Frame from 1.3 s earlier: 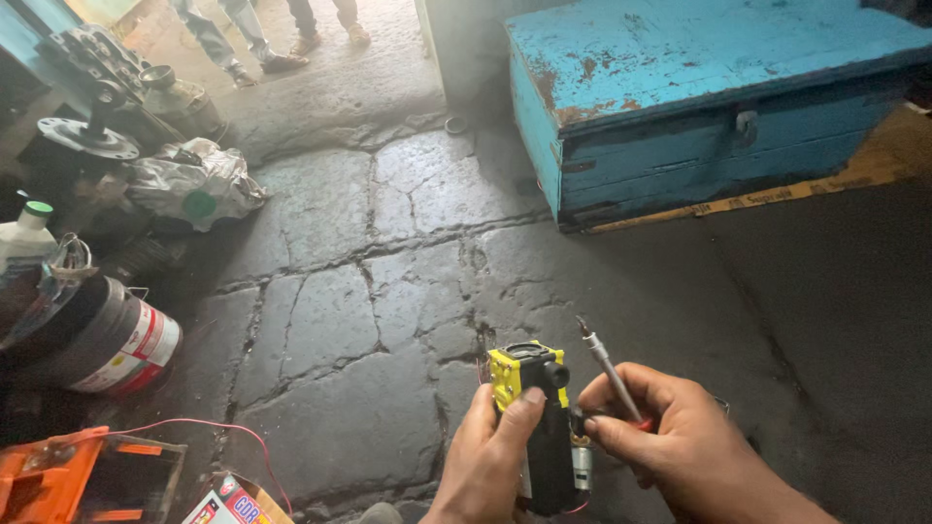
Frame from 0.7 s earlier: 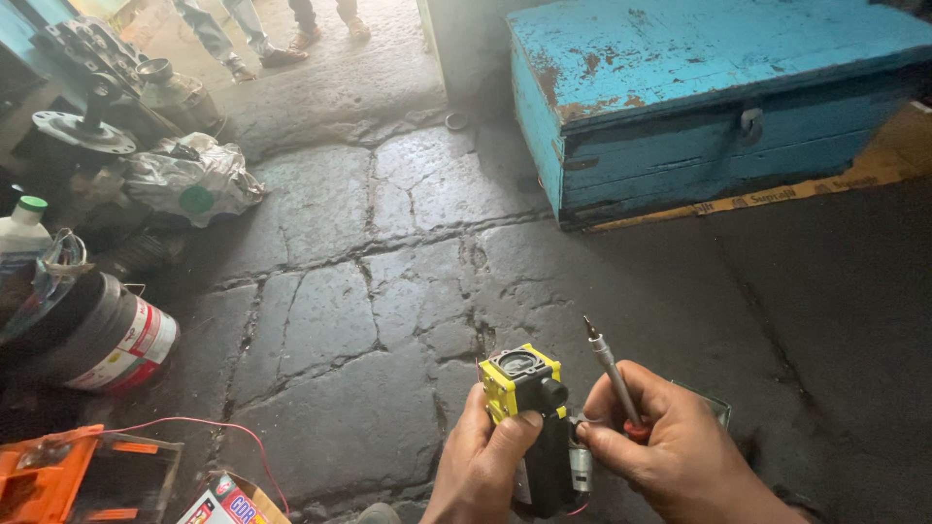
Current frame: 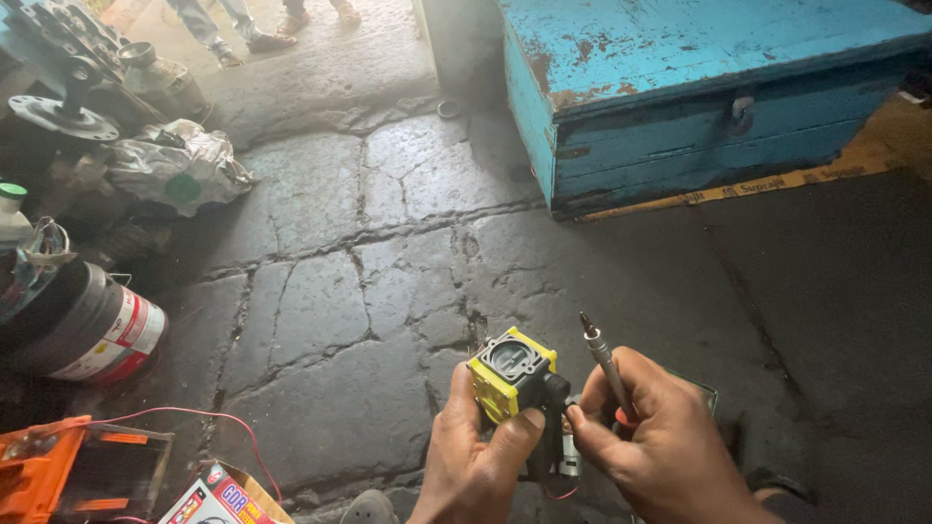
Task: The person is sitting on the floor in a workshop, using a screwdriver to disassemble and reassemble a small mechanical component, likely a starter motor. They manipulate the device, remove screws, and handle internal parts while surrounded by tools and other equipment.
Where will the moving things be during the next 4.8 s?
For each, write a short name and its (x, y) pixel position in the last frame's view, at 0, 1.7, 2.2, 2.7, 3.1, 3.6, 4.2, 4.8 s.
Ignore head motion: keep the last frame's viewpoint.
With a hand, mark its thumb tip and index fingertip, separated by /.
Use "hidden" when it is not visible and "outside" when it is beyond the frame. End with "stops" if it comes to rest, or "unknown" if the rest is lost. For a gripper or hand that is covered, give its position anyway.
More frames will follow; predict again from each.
left hand: (529, 412)/(521, 368) (530, 406)/(486, 364) unknown

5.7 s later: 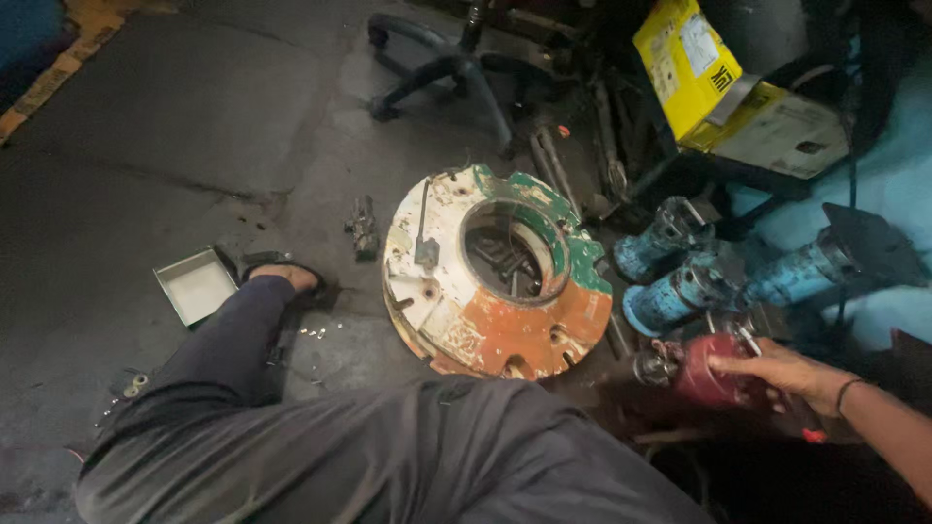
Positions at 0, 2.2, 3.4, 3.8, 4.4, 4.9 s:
screwdriver with red and black handle: (783, 387) hidden (184, 254) outside outside outside
left hand: (322, 272)/(308, 262) outside outside outside outside outside
right hand: (712, 357)/(721, 361) (575, 240)/(600, 254) (155, 319)/(149, 299) outside outside outside

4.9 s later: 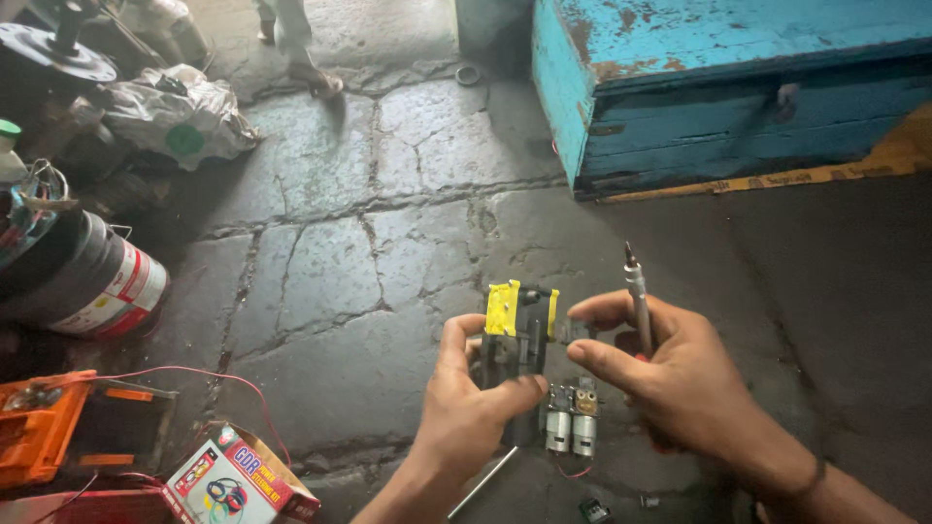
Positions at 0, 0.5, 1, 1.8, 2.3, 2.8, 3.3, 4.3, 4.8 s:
black and yellow pump motor: (515, 357) (522, 342) (528, 345) (531, 398) (522, 393) (531, 403) (528, 390) (514, 350) (466, 333)
screwdriver with red and black handle: (645, 342) (648, 351) (639, 364) (627, 380) (612, 381) (632, 389) (621, 410) (645, 337) (703, 329)
small black rubber mounting foot: hidden (517, 361) (546, 368) hidden hidden hidden (579, 381) (556, 351) (551, 346)
left hand: (539, 380)/(501, 325) (540, 381)/(510, 330) (546, 366)/(501, 330) (531, 342)/(537, 337) (512, 327)/(529, 333) (513, 324)/(538, 336) (500, 307)/(531, 332) (478, 294)/(496, 295) (469, 257)/(488, 276)
right hand: (577, 347)/(583, 322) (584, 341)/(583, 320) (589, 346)/(589, 352) (563, 400)/(572, 411) (551, 403)/(555, 421) (574, 403)/(576, 425) (560, 415)/(569, 359) (587, 339)/(602, 322) (668, 294)/(649, 291)

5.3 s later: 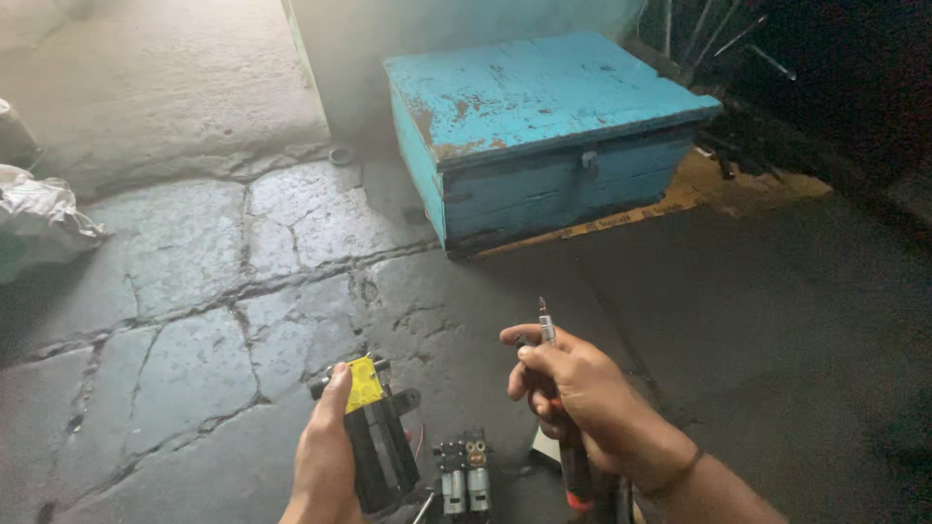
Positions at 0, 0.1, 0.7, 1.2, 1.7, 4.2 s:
black and yellow pump motor: (374, 432) (377, 432) (396, 426) (331, 444) (312, 445) (384, 414)
screwdriver with red and black handle: (561, 408) (560, 406) (528, 391) (445, 419) (453, 436) hidden
small black rubber mounting foot: (524, 344) (523, 342) (459, 376) (410, 402) hidden hidden
small black rubber mounting foot: (406, 399) (408, 399) (434, 424) (353, 415) (334, 413) hidden
left hand: (339, 364)/(372, 380) (343, 368)/(377, 386) (385, 426)/(370, 390) (275, 391)/(312, 403) (249, 395)/(288, 401) (367, 387)/(374, 393)
right hand: (526, 347)/(506, 341) (525, 347)/(512, 342) (492, 362)/(491, 360) (402, 393)/(408, 389) (408, 382)/(425, 407) unknown

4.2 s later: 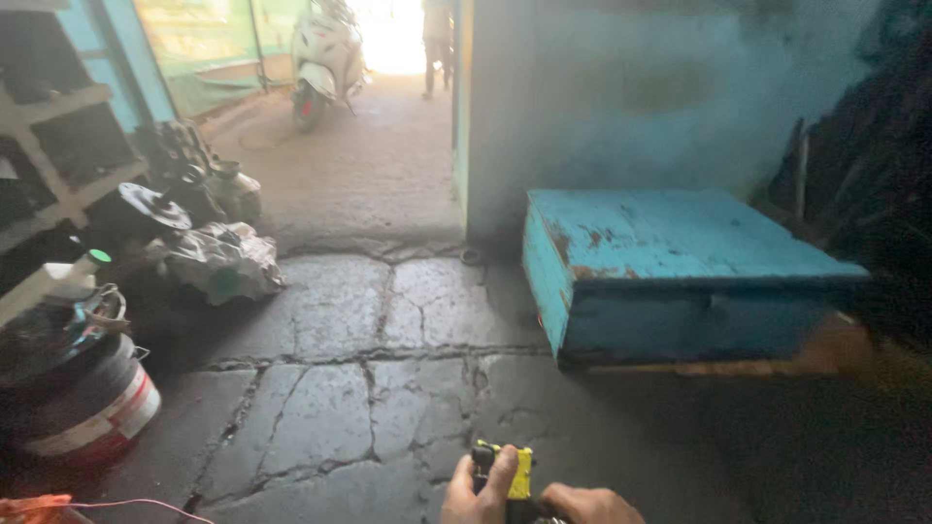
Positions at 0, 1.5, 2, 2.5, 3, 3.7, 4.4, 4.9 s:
black and yellow pump motor: (515, 483) (534, 502) (532, 498) (541, 490) (537, 500) stops
screwdriver with red and black handle: hidden (580, 523) (631, 521) outside outside outside outside (597, 505)
left hand: (510, 452)/(507, 462) (536, 450)/(533, 464) (532, 441)/(530, 458) (548, 450)/(538, 465) (534, 445)/(532, 461) (515, 435)/(529, 461) (510, 436)/(527, 466) (514, 432)/(531, 456)

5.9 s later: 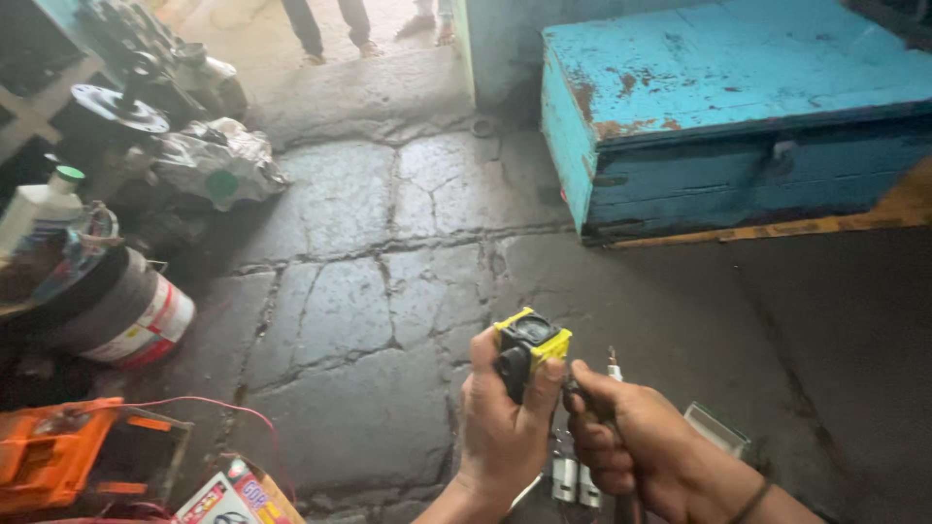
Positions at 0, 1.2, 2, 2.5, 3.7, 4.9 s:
black and yellow pump motor: (530, 357) (551, 411) (518, 407) (511, 402) (517, 410) (480, 399)
screwdriver with red and black handle: (622, 437) (631, 413) (648, 418) (638, 425) (637, 451) outside
small black rubber mounting foot: (572, 384) hidden (615, 331) (591, 350) (561, 408) hidden
left hand: (553, 361)/(520, 336) (533, 350)/(544, 361) (469, 340)/(517, 369) (467, 336)/(526, 369) (470, 334)/(554, 373) (451, 333)/(498, 353)
right hand: (579, 368)/(583, 416) (569, 404)/(577, 414) (628, 335)/(599, 346) (598, 360)/(576, 360) (579, 397)/(576, 381) (655, 493)/(657, 500)

